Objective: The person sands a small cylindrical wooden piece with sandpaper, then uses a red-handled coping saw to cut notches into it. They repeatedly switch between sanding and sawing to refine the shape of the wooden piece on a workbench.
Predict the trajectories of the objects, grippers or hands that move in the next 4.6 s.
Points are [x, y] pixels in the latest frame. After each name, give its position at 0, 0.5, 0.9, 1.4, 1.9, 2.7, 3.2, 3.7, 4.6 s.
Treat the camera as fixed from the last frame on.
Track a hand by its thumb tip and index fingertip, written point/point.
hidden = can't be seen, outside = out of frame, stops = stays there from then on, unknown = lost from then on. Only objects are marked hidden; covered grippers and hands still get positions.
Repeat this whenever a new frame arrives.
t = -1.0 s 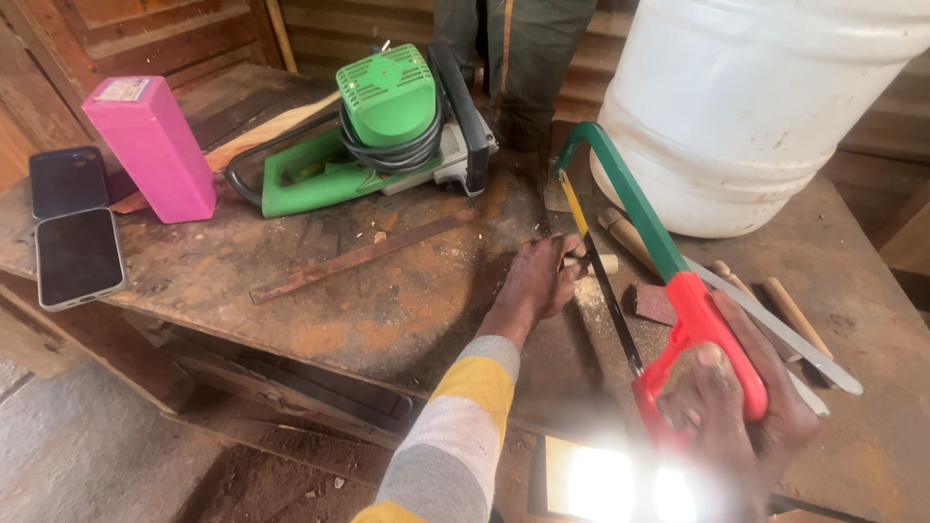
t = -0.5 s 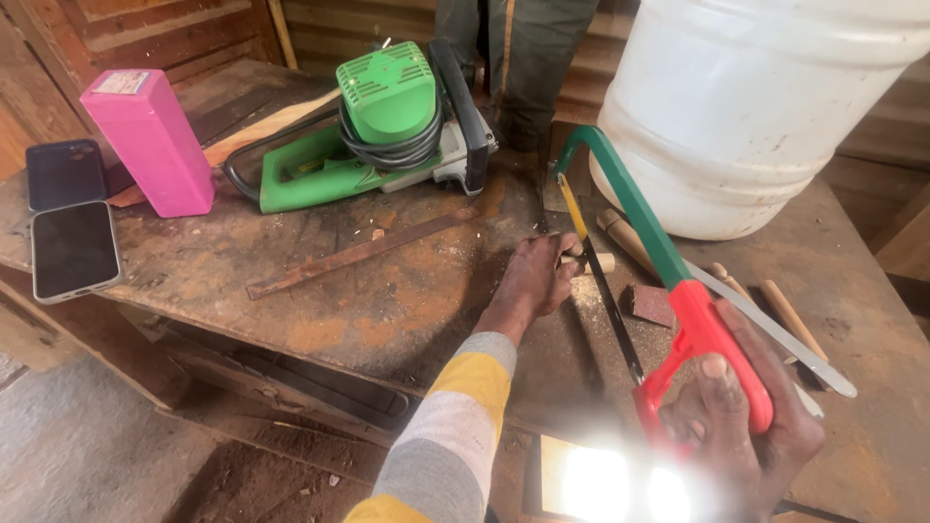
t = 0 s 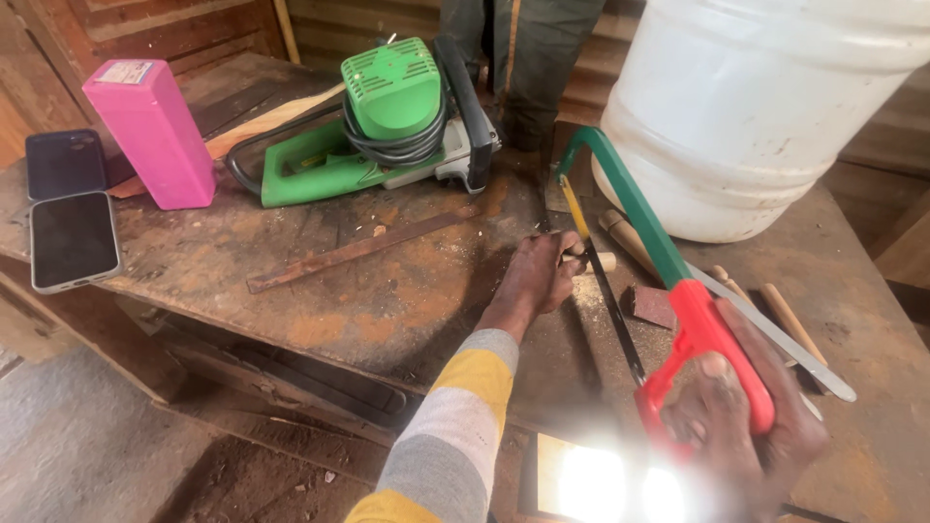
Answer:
red-handled saw with green frame: [680, 282] [664, 251] [669, 266] [671, 266] [668, 259] [684, 292] [663, 243] [666, 256] [696, 242]
right hand: [709, 358]/[726, 305] [685, 315]/[699, 269] [696, 333]/[718, 289] [696, 333]/[713, 286] [701, 331]/[714, 279] [729, 374]/[735, 320] [684, 298]/[694, 254] [690, 322]/[697, 272] [712, 313]/[727, 264]

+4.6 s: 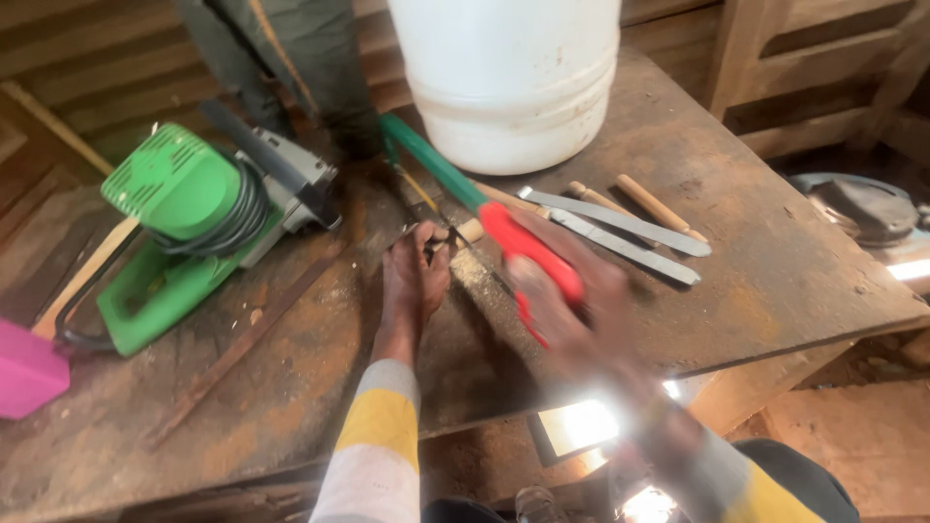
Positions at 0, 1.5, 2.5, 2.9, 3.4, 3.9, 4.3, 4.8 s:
red-handled saw with green frame: [484, 208] [545, 267] [494, 211] [469, 194] [513, 244] [476, 206] [578, 298] [534, 185]
right hand: [526, 267]/[523, 212] [614, 360]/[610, 286] [533, 272]/[533, 216] [495, 237]/[497, 188] [565, 322]/[567, 252] [507, 263]/[503, 209] [658, 392]/[649, 309] [590, 256]/[586, 191]

